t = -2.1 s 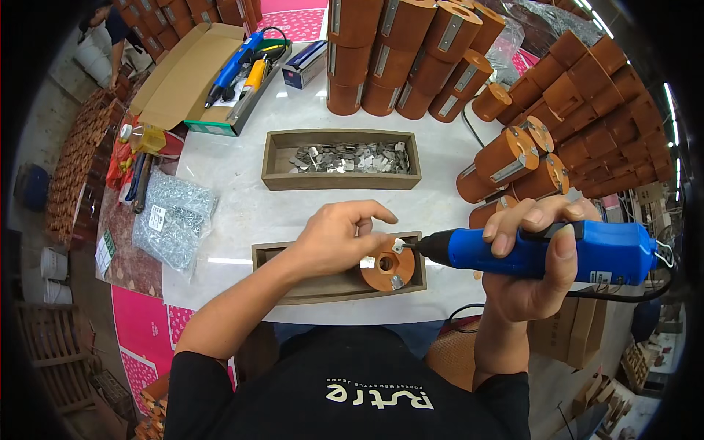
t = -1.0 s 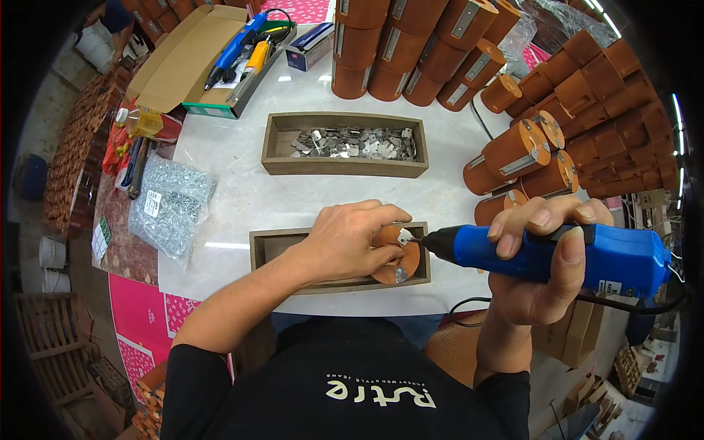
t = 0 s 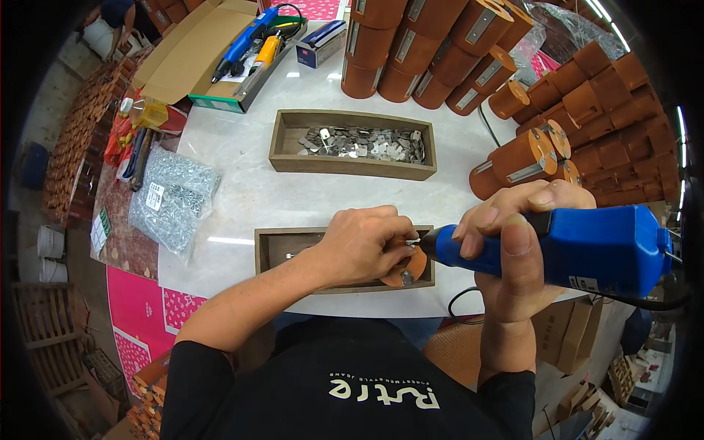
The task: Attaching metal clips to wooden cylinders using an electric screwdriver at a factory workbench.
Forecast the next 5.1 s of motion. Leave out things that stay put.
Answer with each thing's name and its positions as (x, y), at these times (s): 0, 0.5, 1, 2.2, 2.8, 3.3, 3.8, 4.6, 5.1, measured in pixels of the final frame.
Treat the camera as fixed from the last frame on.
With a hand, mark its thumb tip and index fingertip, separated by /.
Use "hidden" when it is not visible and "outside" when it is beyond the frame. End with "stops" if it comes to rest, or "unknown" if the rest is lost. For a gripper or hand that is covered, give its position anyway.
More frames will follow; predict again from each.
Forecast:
blue electric screwdriver: (552, 247) (542, 252) (542, 249) (556, 236) (515, 201) (511, 193) (529, 192) (549, 221) (530, 200)
brown wooden cylinder: (403, 264) (402, 262) (403, 263) (396, 259) (386, 257) (385, 259) (386, 256) (402, 260) (401, 258)
left hand: (407, 253)/(407, 242) (409, 255)/(417, 233) (407, 259)/(415, 230) (396, 297)/(389, 222) (392, 290)/(384, 229) (394, 295)/(386, 234) (387, 262)/(388, 219) (404, 261)/(409, 229) (413, 288)/(408, 230)
right hand: (505, 227)/(539, 193) (474, 234)/(526, 193) (461, 242)/(505, 199) (528, 223)/(551, 200) (486, 195)/(494, 164) (477, 188)/(486, 161) (490, 183)/(500, 152) (525, 195)/(543, 166) (449, 193)/(492, 153)

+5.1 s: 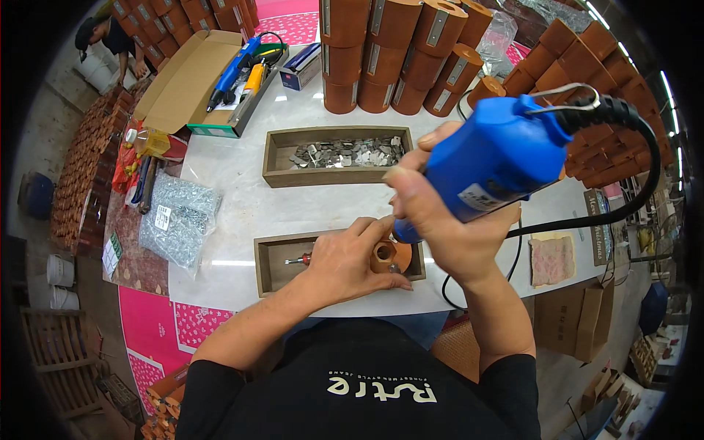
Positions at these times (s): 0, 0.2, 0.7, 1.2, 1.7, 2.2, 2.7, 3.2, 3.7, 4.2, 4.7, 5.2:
blue electric screwdriver: (475, 170) (467, 169) (474, 187) (575, 247) (587, 334) (558, 320) (547, 302) (481, 279) (424, 283) (438, 284) (414, 271) (420, 247)
brown wooden cylinder: (388, 254) (388, 255) (390, 258) (383, 254) (525, 202) (527, 195) stops
brown wooden cylinder: (440, 29) (440, 29) (440, 29) (440, 29) (440, 29) (440, 29) (451, 28) (387, 240) (380, 251) (390, 251) stops
left hand: (403, 282)/(392, 228) (401, 285)/(388, 227) (400, 285)/(388, 230) (392, 283)/(374, 225) (528, 228)/(525, 166) (495, 129)/(486, 98) (462, 39)/(447, 13) (395, 255)/(377, 221) (394, 274)/(379, 249) (366, 157)/(363, 147) (372, 152)/(373, 151) (373, 149)/(371, 142)
right hand: (399, 177)/(431, 136) (384, 176)/(421, 137) (391, 186)/(421, 155) (592, 238)/(610, 200) (601, 321)/(606, 316) (565, 304)/(572, 301) (535, 288)/(545, 283) (463, 281)/(471, 260) (410, 301)/(418, 274) (417, 296)/(426, 273) (403, 285)/(413, 258) (414, 264)/(422, 245)

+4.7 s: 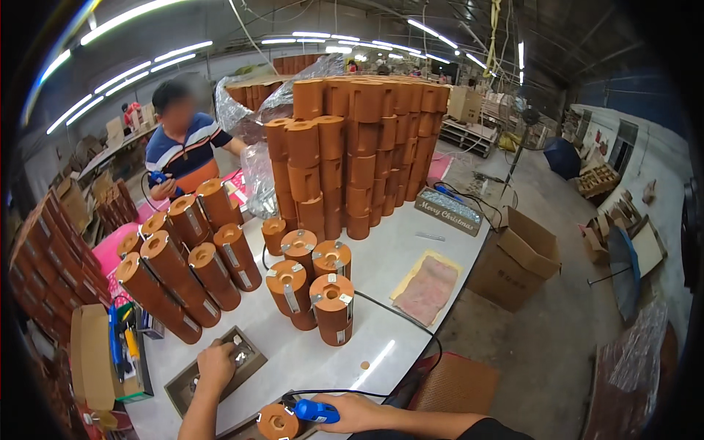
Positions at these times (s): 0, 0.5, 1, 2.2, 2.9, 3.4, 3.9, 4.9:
blue electric screwdriver: (318, 412) (311, 393) (315, 400) (315, 397) (327, 396) (325, 401) (338, 396) (316, 422)
small metal clip: hidden hidden hidden (292, 420) (304, 428) (301, 425) (287, 427) hidden
left hand: (234, 354)/(234, 352) (233, 352)/(227, 348) (228, 351)/(227, 348) (290, 424)/(286, 415) (304, 439)/(292, 434) (294, 431)/(293, 427) outside/(285, 431) (285, 439)/outside
right hand: (318, 427)/(311, 404) (317, 407)/(314, 389) (312, 411)/(315, 394) (300, 421)/(295, 400) (309, 415)/(306, 395) (310, 422)/(306, 404) (321, 414)/(320, 399) outside/(298, 420)

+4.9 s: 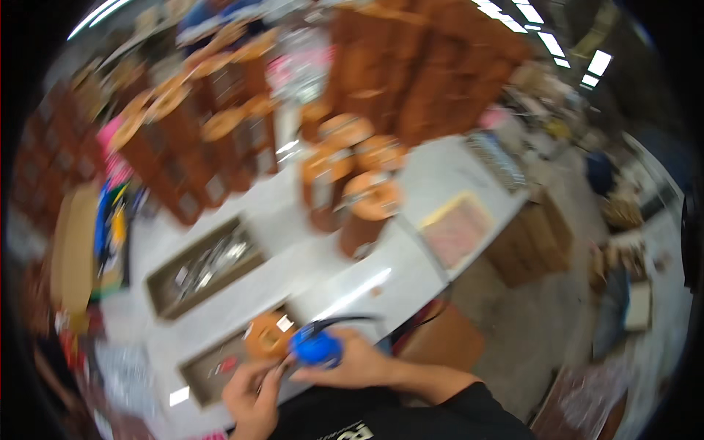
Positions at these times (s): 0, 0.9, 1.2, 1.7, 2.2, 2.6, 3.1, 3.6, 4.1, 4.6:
blue electric screwdriver: (317, 349) (308, 353) (303, 348) (308, 338) (303, 348) (338, 333) (341, 330) (384, 338) (367, 311) (396, 310)
small metal clip: hidden (288, 370) (290, 373) (295, 378) (283, 365) (275, 356) stops
left hand: (276, 365)/(276, 365) (283, 375)/(285, 381) (283, 371)/(286, 380) (280, 372)/(284, 383) (257, 358)/(260, 368) (273, 354)/(280, 368) (278, 351)/(287, 366) (199, 368)/(271, 355) (269, 389)/(273, 384) (250, 374)/(254, 369)
right hand: (299, 377)/(295, 342) (300, 376)/(290, 326) (300, 375)/(288, 330) (300, 366)/(290, 323) (303, 358)/(299, 331) (318, 351)/(308, 326) (321, 350)/(311, 325) (445, 299)/(424, 270) (341, 324)/(344, 276) (375, 298)/(379, 261)

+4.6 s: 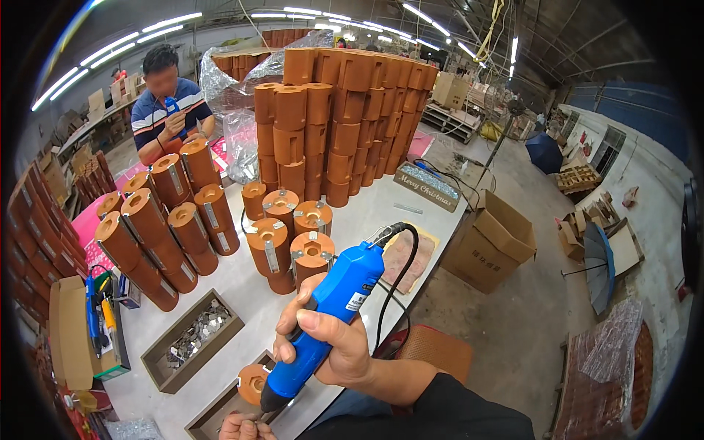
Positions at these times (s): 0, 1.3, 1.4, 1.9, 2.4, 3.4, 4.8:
blue electric screwdriver: (327, 324) (315, 335) (300, 343) (287, 356) (295, 347) (232, 378) (226, 382)
left hand: (249, 420)/(251, 415) (263, 413)/(247, 405) (267, 418)/(259, 412) (276, 405)/(272, 393) (276, 407)/(271, 394) (278, 406)/(272, 396) (277, 393)/(267, 394)
right hand: (307, 317)/(306, 293) (338, 289)/(314, 279) (323, 297)/(294, 286) (307, 329)/(275, 309) (307, 317)/(284, 298) (232, 375)/(209, 340) (218, 382)/(206, 344)

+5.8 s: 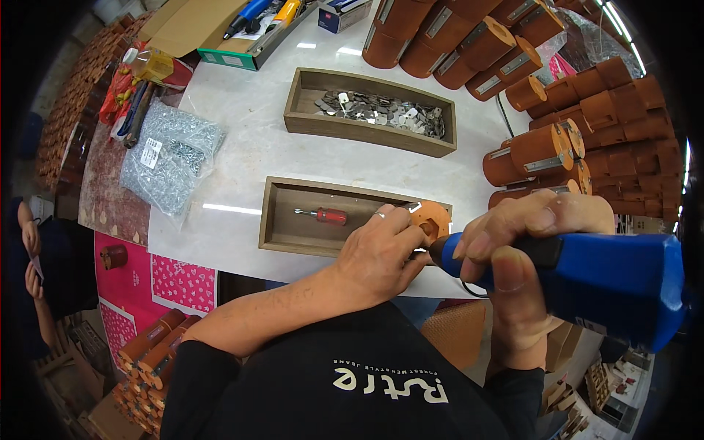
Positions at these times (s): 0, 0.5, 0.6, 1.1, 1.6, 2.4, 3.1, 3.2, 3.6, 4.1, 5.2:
blue electric screwdriver: (567, 275) (561, 259) (562, 262) (570, 285) (484, 236) (457, 266) (532, 294) (531, 293) (529, 292) (527, 294) (529, 278)
left hand: (422, 262)/(419, 243) (421, 256)/(426, 238) (422, 261)/(426, 236) (418, 263)/(424, 237) (383, 237)/(414, 232) (428, 224)/(427, 187) (388, 123)/(385, 101) (384, 122)/(385, 102) (375, 121)/(366, 112) (371, 98)/(367, 94) (179, 150)/(175, 155)
right hand: (497, 267)/(553, 204) (536, 249)/(564, 196) (531, 248)/(562, 199) (525, 292)/(564, 209) (466, 253)/(479, 232) (441, 265)/(446, 252) (530, 278)/(534, 271) (528, 276)/(532, 269) (523, 277)/(525, 269) (523, 277)/(530, 271) (525, 260)/(532, 254)

